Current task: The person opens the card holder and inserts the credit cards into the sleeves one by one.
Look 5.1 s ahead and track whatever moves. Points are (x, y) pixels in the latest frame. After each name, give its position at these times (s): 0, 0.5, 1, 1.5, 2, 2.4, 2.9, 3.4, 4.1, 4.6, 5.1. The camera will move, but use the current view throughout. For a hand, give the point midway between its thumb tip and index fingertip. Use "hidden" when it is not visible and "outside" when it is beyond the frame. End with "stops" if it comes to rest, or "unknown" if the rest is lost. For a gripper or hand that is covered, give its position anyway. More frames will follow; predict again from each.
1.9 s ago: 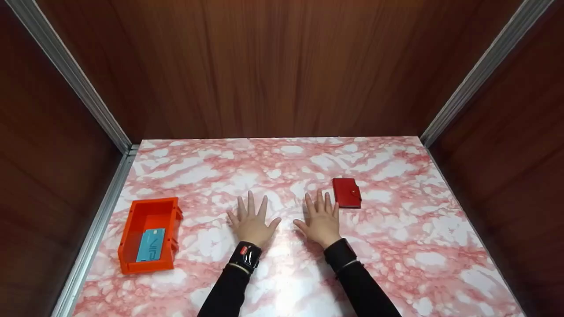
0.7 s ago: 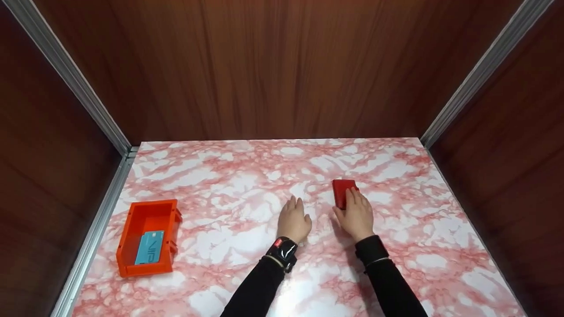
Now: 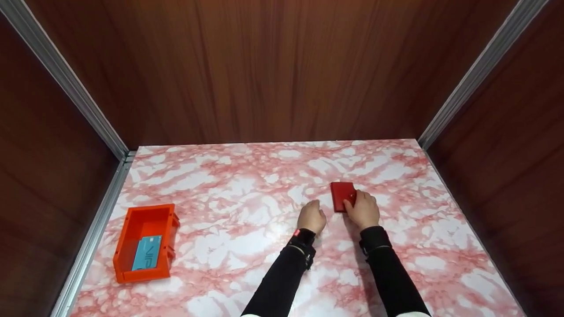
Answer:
red card holder: (343, 196) (343, 196) (341, 197) (340, 200) (330, 205) (318, 205) (303, 206) (290, 209) (283, 214) stops
left hand: (324, 203) (334, 202) (340, 204) (336, 202) (324, 203) (313, 202) (297, 204) (284, 207) (277, 212) stops
right hand: (356, 193) (356, 195) (354, 197) (355, 200) (346, 203) (333, 202) (317, 203) (303, 206) (297, 212) stops

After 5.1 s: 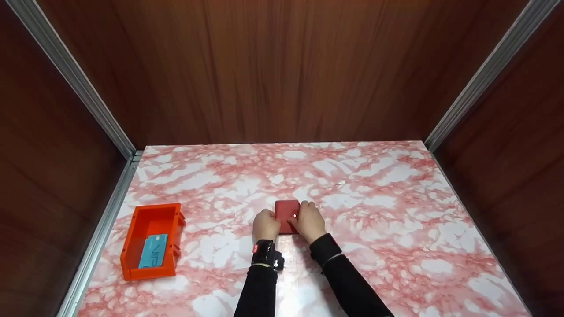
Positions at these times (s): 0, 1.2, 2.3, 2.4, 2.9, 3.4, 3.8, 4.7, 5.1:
left hand: (282, 215) (282, 215) (282, 215) (282, 215) (282, 215) (282, 215) (281, 212) (298, 206) (297, 206)
right hand: (300, 212) (303, 210) (312, 210) (314, 210) stops

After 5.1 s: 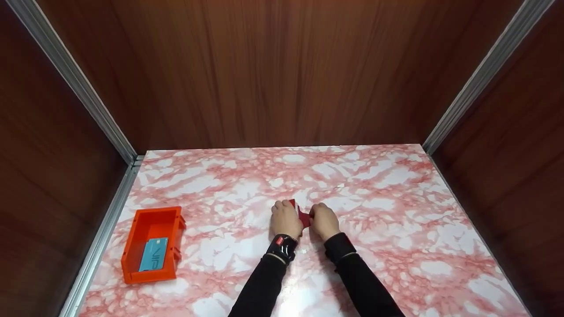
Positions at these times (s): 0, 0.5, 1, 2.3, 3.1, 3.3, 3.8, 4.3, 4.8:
red card holder: (296, 215) (292, 219) (285, 221) (278, 221) stops
left hand: (296, 209) (286, 208) (274, 210) (258, 217) stops
right hand: (316, 216) (316, 216) (316, 216) (316, 216) (316, 215) (315, 214) (303, 208) stops

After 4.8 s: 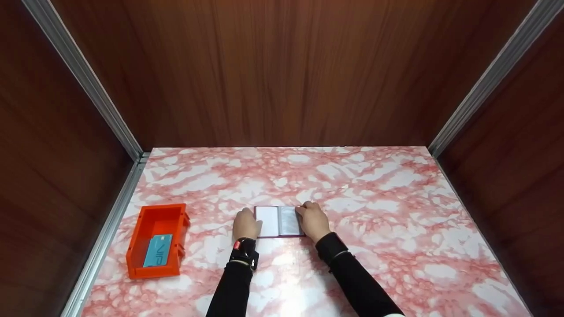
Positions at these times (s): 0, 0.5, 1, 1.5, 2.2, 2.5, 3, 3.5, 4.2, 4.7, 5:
left hand: (261, 217) (261, 217) (261, 217) (261, 217) (261, 217) (261, 218) (263, 215) (276, 222) (272, 224) (270, 224) (266, 223)
right hand: (302, 208) (298, 212) (294, 214) (293, 216) (286, 219) (284, 218) (284, 219) (284, 219) (286, 218) (290, 206) (293, 207)

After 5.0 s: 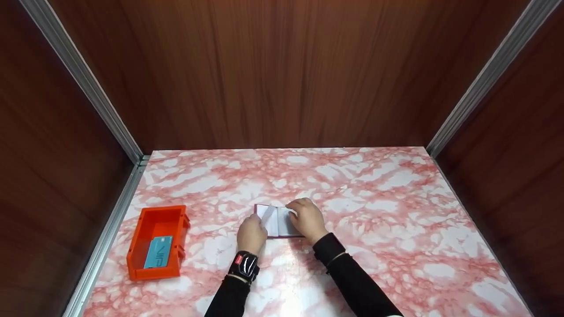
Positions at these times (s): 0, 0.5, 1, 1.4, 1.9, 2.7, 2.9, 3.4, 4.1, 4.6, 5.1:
left hand: (266, 224) (260, 224) (258, 225) (258, 225) (258, 225) (249, 215) (240, 212) (214, 205) (176, 210) (163, 224) (167, 229)
right hand: (292, 207) (298, 212) (298, 217) stops

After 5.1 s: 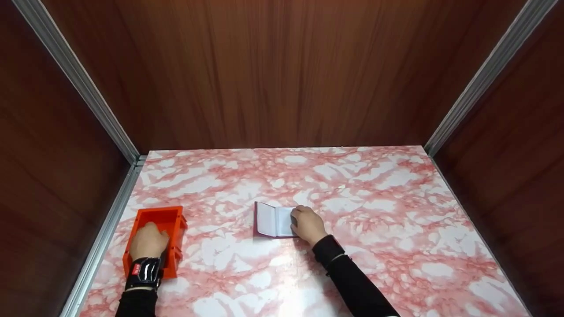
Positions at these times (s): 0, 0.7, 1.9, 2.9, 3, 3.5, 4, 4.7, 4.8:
left hand: (164, 230) (167, 234) (168, 238) stops

